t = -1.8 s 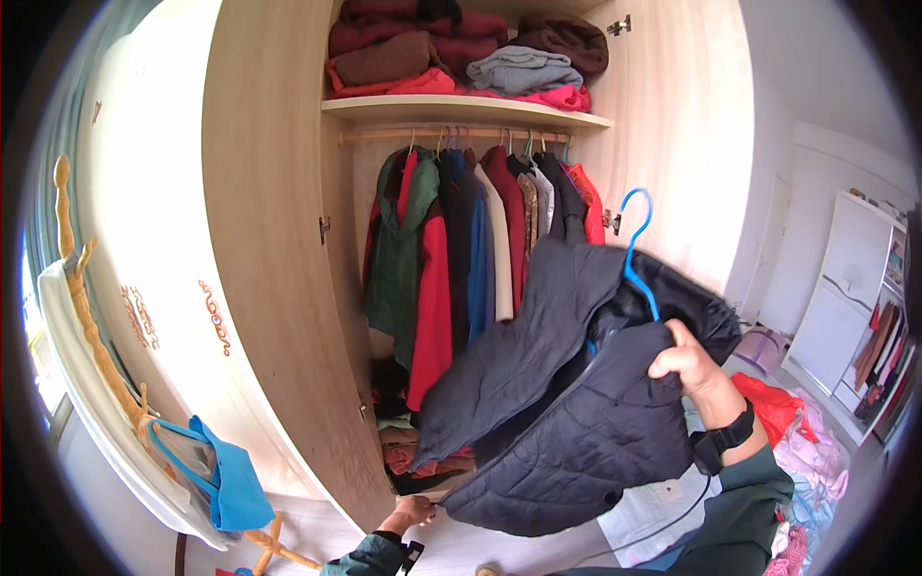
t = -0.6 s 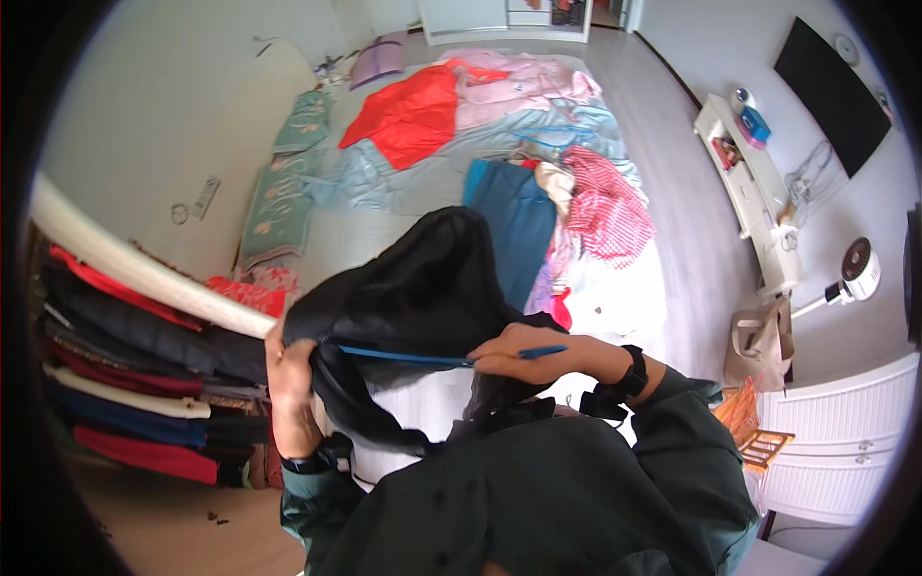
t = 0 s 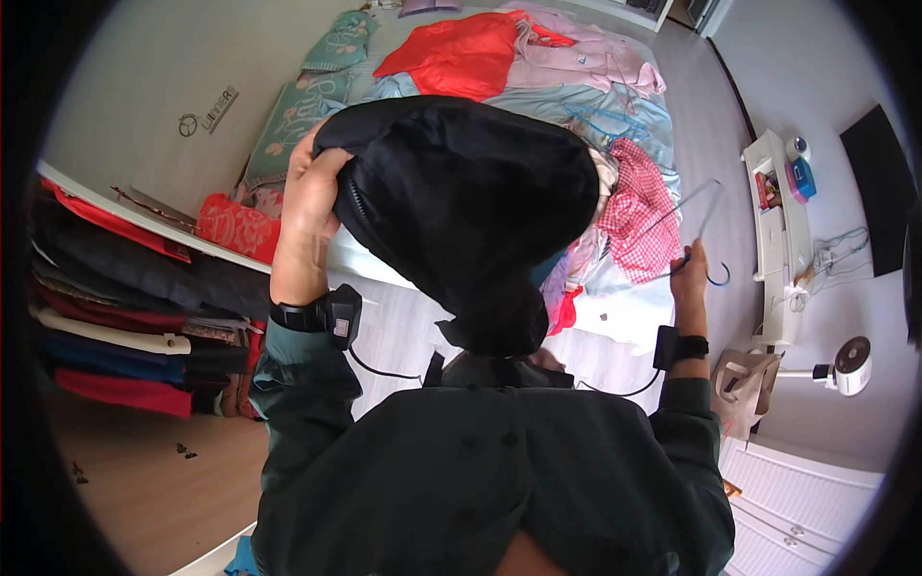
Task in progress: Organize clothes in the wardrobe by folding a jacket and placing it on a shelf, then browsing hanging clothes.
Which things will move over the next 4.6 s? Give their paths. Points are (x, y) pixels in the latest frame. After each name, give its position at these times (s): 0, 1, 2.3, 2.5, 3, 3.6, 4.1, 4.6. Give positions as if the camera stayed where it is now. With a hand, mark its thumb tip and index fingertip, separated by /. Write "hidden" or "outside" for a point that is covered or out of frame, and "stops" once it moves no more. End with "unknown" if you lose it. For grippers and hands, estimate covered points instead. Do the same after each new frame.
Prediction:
black padded jacket: (468, 202) (468, 156) (502, 231) (506, 232) (500, 219) (492, 210) stops
left hand: (349, 149)/(361, 109) (414, 56)/(429, 55) (506, 311)/(509, 316) (525, 295)/(531, 300) (536, 264)/(534, 261) (511, 259)/(510, 248) (513, 270)/(518, 258) (498, 282)/(496, 277)
right hand: (700, 236)/(690, 241) (548, 226)/(537, 203) (586, 331)/(579, 305) (576, 277)/(570, 276) (541, 261)/(528, 269) (520, 256)/(516, 252) (520, 255)/(511, 247) (522, 266)/(528, 271)

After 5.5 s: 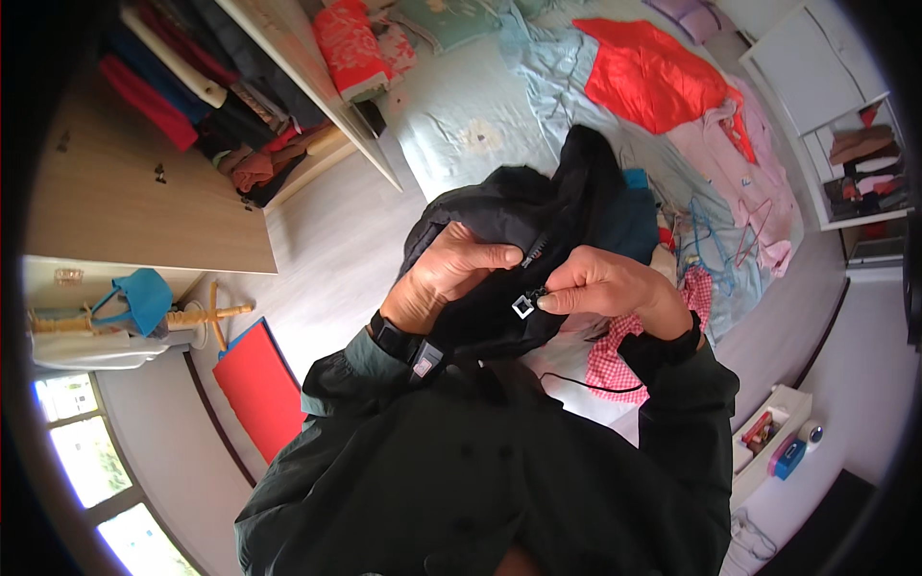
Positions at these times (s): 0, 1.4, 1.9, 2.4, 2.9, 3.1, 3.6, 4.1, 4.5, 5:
black padded jacket: (519, 230) (422, 281) (430, 273) (437, 288) (431, 287) (429, 293) (425, 287) (459, 274) (712, 193) (576, 206)
left hand: (517, 249)/(523, 221) (405, 354)/(414, 332) (406, 347)/(420, 333) (413, 334)/(407, 348) (396, 323)/(395, 345) (377, 310)/(381, 337) (321, 303)/(338, 321) (262, 335)/(270, 329) (442, 239)/(448, 133) (483, 136)/(557, 91)
right hand: (547, 306)/(581, 308) (435, 373)/(478, 378) (436, 355)/(476, 362) (439, 331)/(480, 332) (420, 317)/(426, 303) (410, 294)/(418, 295) (472, 224)/(478, 239) (654, 154)/(655, 146) (599, 421)/(615, 437) (762, 283)/(756, 255)

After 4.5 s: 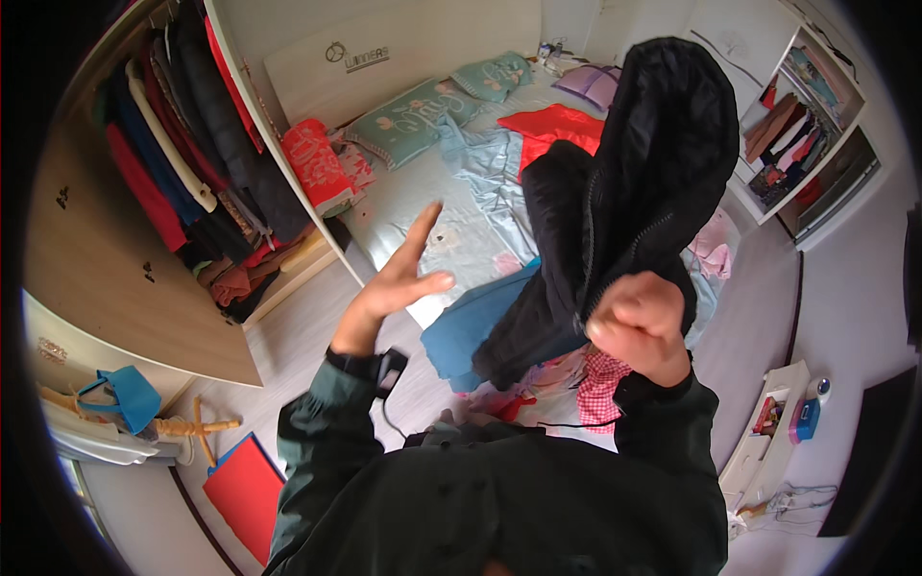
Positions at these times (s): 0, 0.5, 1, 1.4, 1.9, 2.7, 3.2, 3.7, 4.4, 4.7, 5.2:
black padded jacket: (619, 202) (548, 264) (405, 225) (488, 249) (539, 274) (521, 332) (518, 329) (512, 333) (510, 347) (517, 341) (438, 311)
left hand: (450, 277)/(438, 210) (477, 191)/(511, 161) (314, 163)/(346, 125) (333, 167)/(350, 154) (465, 149)/(472, 149) (425, 367)/(428, 361) (471, 282)/(457, 267) (506, 335)/(502, 306) (464, 334)/(443, 326) (473, 345)/(466, 342) (383, 361)/(380, 352)
right hand: (591, 328)/(602, 321) (685, 252)/(675, 239) (531, 240)/(524, 241) (646, 208)/(609, 195) (665, 247)/(644, 249) (588, 425)/(591, 438) (593, 320)/(584, 329) (545, 351)/(556, 343) (559, 363)/(578, 363) (561, 368)/(572, 361) (520, 344)/(519, 328)

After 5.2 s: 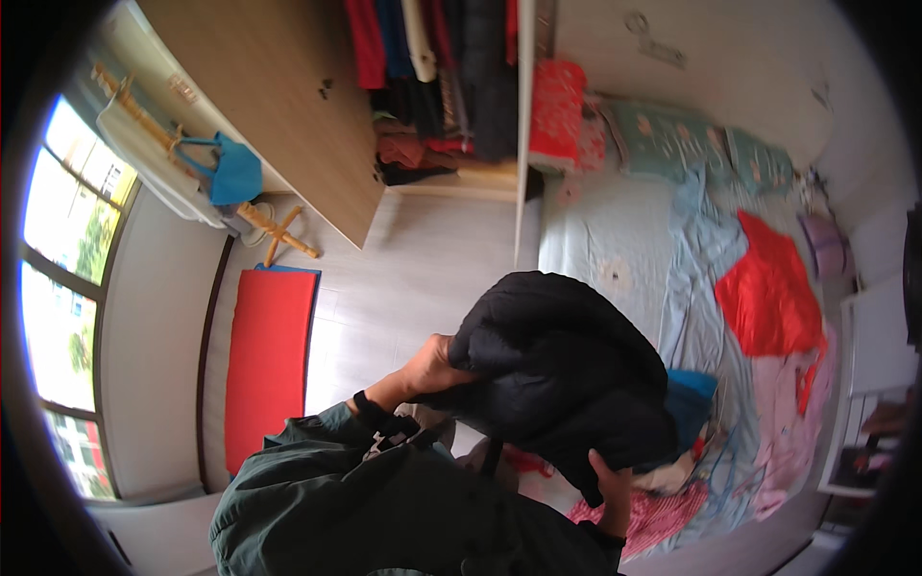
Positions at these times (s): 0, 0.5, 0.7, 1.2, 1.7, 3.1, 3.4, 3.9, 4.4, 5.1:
black padded jacket: (562, 367) (392, 223) (332, 160) (329, 89) (362, 69) (345, 554) outside outside outside (419, 561)
left hand: (476, 371)/(481, 360) (326, 259)/(327, 246) (277, 212)/(275, 206) (266, 149)/(262, 137) (290, 104)/(297, 88) (307, 509)/(326, 525) (321, 560)/(342, 565) outside outside (437, 563)/(450, 561)
right hand: (592, 451)/(605, 435) (454, 292)/(481, 256) (399, 213)/(412, 172) (421, 130)/(434, 93) (404, 103)/(417, 86) (324, 515)/(322, 512) (323, 538)/(322, 537) outside outside (377, 559)/(364, 552)

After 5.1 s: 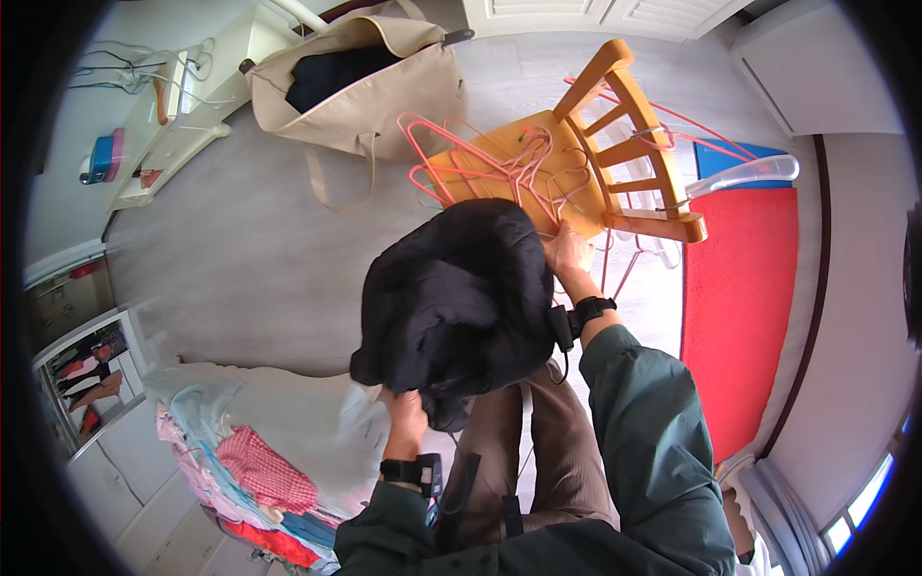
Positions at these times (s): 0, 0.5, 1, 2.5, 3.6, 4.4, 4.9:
black padded jacket: (454, 302) (407, 312) (414, 310) (420, 274) (407, 279) (346, 315) (267, 539)
small wooden chair: (562, 166) (562, 166) (562, 166) (562, 166) (572, 173) (549, 190) (462, 363)
bunch of pink hangers: (490, 166) (506, 188) (524, 227) (625, 295) (625, 295) (625, 295) hidden
clear plastic hanger: (706, 184) (706, 184) (706, 184) (753, 232) (718, 253) (718, 253) hidden
left hand: (413, 370)/(399, 357) (362, 404)/(355, 385) (359, 400)/(363, 384) (339, 389)/(367, 366) (339, 401)/(355, 376) (317, 439)/(328, 415) outside/(336, 566)
right hand: (538, 231)/(568, 222) (552, 232)/(587, 220) (562, 298)/(560, 298) (737, 207)/(739, 201) (627, 134)/(629, 131) (602, 218)/(604, 213) (478, 370)/(476, 357)

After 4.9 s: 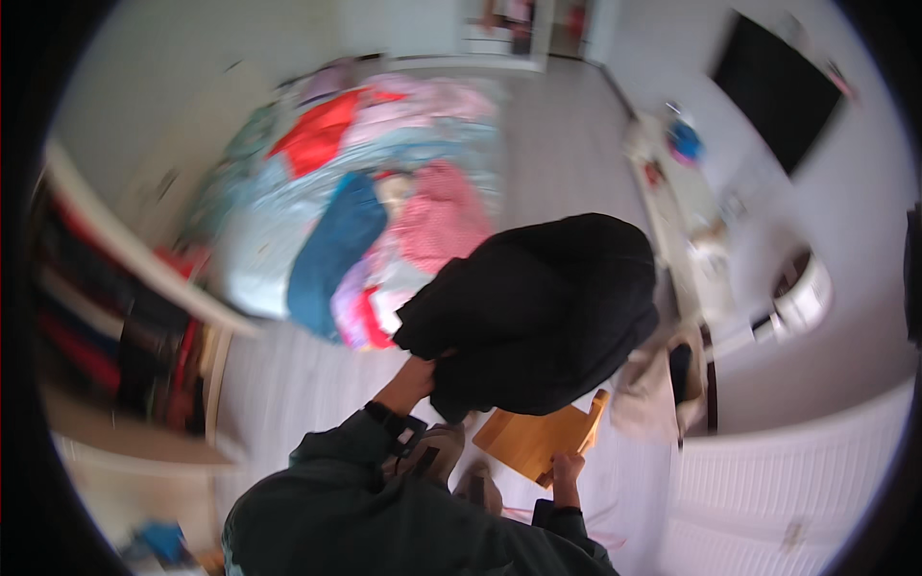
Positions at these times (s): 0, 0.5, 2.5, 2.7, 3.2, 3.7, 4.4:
black padded jacket: (533, 317) (235, 354) (148, 390) (126, 353) (96, 333) (78, 315) hidden
small wooden chair: (540, 435) (403, 409) hidden hidden (219, 387) (219, 387) hidden
left hand: (454, 347)/(460, 330) (232, 422)/(233, 415) (160, 435)/(157, 434) (118, 362)/(119, 364) (84, 343)/(89, 357) (75, 334)/(72, 332) unknown
right hand: (555, 450)/(558, 448) (406, 396)/(406, 395) (145, 343)/(151, 361) (131, 327)/(137, 340) (100, 297)/(101, 302) (81, 290)/(80, 290) unknown

